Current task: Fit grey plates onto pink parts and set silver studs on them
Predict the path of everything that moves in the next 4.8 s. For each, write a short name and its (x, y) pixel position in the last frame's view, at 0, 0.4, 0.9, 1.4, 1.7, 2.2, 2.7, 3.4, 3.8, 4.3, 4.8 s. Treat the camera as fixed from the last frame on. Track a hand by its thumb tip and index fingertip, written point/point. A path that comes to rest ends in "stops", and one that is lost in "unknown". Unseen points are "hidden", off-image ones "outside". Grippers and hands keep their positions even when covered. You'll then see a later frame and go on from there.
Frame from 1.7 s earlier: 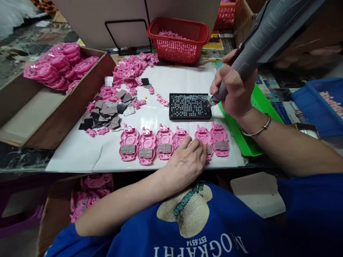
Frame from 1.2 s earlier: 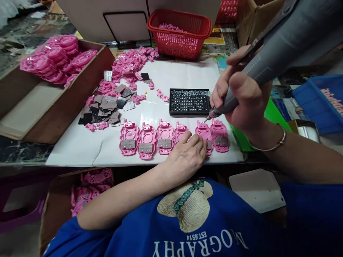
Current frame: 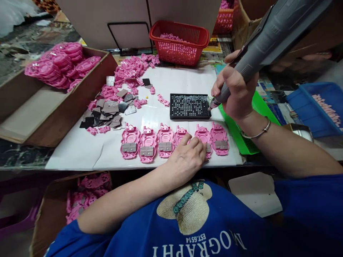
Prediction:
grey electric screwdriver: (263, 46) (260, 50) (262, 49) (303, 79) (316, 85) (313, 88) (275, 79) (277, 74) (297, 77) (268, 42) (253, 50)
pink plastic shell with grey plate: (204, 141) (203, 140) (203, 140) (205, 145) (205, 145) (205, 145) (204, 141) (204, 141) (233, 137) (223, 148) (223, 148)
pink plastic shell with grey plate: (181, 138) (181, 138) (181, 138) (181, 138) (181, 138) (181, 138) (181, 138) (181, 138) (181, 138) (195, 140) (199, 140)
left hand: (205, 154)/(205, 145) (205, 155)/(204, 145) (205, 155)/(204, 146) (206, 138)/(203, 135) (206, 140)/(204, 141) (208, 142)/(207, 138) (211, 156)/(204, 146) (210, 159)/(204, 146) (228, 160)/(223, 140) (194, 154)/(198, 145) (201, 155)/(203, 144)
right hand: (222, 67)/(228, 62) (221, 69)/(227, 64) (224, 68)/(229, 62) (301, 57)/(274, 53) unknown

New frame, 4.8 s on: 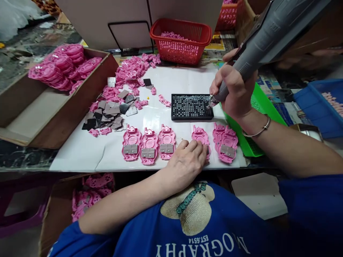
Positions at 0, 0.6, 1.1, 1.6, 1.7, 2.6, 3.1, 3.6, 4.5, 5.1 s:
grey electric screwdriver: (260, 47) (268, 49) (252, 80) (242, 82) (247, 80) (320, 75) stops
pink plastic shell with grey plate: (201, 141) (201, 142) (201, 142) (201, 142) (201, 142) (201, 142) (201, 142) (199, 142) (202, 150) (199, 143)
left hand: (204, 157)/(205, 146) (204, 156)/(204, 147) (204, 155)/(206, 146) (204, 156)/(206, 146) (204, 156)/(206, 146) (204, 157)/(204, 150) (204, 156)/(204, 148) (203, 156)/(203, 148) (204, 158)/(203, 152) (197, 156)/(196, 156)
right hand: (220, 67)/(227, 57) (232, 57)/(236, 51) (209, 103)/(214, 84) (199, 116)/(204, 108) (204, 111)/(208, 95) unknown

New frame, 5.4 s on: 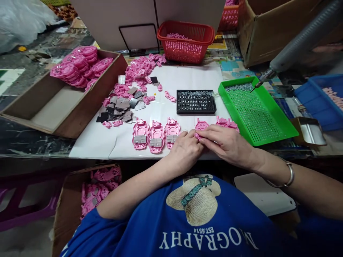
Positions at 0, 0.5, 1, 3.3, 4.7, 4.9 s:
grey electric screwdriver: (297, 46) (297, 46) (297, 46) (337, 71) hidden hidden
left hand: (201, 145)/(200, 146) (202, 147)/(202, 146) (200, 146)/(197, 150) (209, 147)/(206, 142) (207, 140)/(201, 113) (208, 140)/(203, 115)
right hand: (201, 140)/(193, 135) (201, 133)/(196, 135) (201, 140)/(198, 143) (328, 63)/(311, 54) unknown

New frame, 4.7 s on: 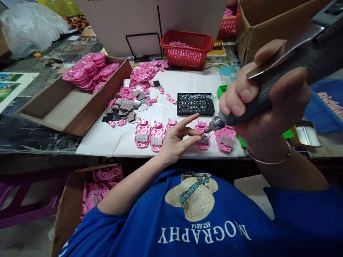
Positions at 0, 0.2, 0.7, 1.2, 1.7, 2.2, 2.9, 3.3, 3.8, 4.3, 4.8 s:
grey electric screwdriver: (281, 79) (281, 78) (255, 69) (241, 76) (237, 66) (248, 41) (248, 44) (250, 51) (245, 70) (263, 62) (269, 64)
pink plastic shell with grey plate: (202, 136) (202, 136) (202, 134) (202, 134) (203, 134) (202, 134) (202, 133) (202, 134) (202, 134) (202, 134) (210, 131)
left hand: (204, 139)/(199, 114) (205, 139)/(201, 116) (210, 151)/(207, 137) (209, 148)/(207, 136) (209, 148)/(205, 136) (210, 149)/(205, 136) (210, 149)/(206, 136) (209, 149)/(205, 136) (210, 149)/(206, 135) (210, 149)/(206, 136) (206, 146)/(203, 131)

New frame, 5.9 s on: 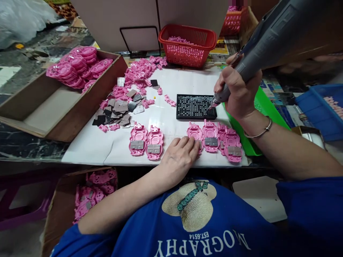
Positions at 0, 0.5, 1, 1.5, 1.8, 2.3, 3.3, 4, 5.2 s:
grey electric screwdriver: (260, 56) (262, 48) (237, 74) (232, 78) (232, 79) (235, 77) (262, 43) (260, 53) (244, 66)
right hand: (221, 69)/(225, 66) (223, 63)/(229, 64) (199, 92)/(204, 89) (199, 97)/(203, 89) (199, 97)/(203, 91) (200, 98)/(204, 87) (222, 61)/(230, 57) (218, 73)/(225, 72) (201, 96)/(208, 93)

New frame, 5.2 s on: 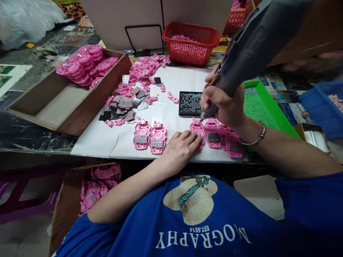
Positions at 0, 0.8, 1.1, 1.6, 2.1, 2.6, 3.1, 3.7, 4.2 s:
grey electric screwdriver: (244, 61) (260, 46) (266, 41) (256, 49) (255, 49) (243, 60) (227, 70) (225, 70) (241, 59)
pink plastic shell with grey plate: (197, 133) (220, 130) stops
pink plastic shell with grey plate: (158, 138) (158, 138) (163, 137) (193, 132) stops
left hand: (197, 147)/(201, 138) (187, 154)/(186, 139) (167, 151)/(170, 143) (196, 148)/(200, 140) (197, 149)/(200, 141) (200, 149)/(201, 141) (198, 149)/(201, 141) (198, 148)/(202, 141) (201, 149)/(201, 142)

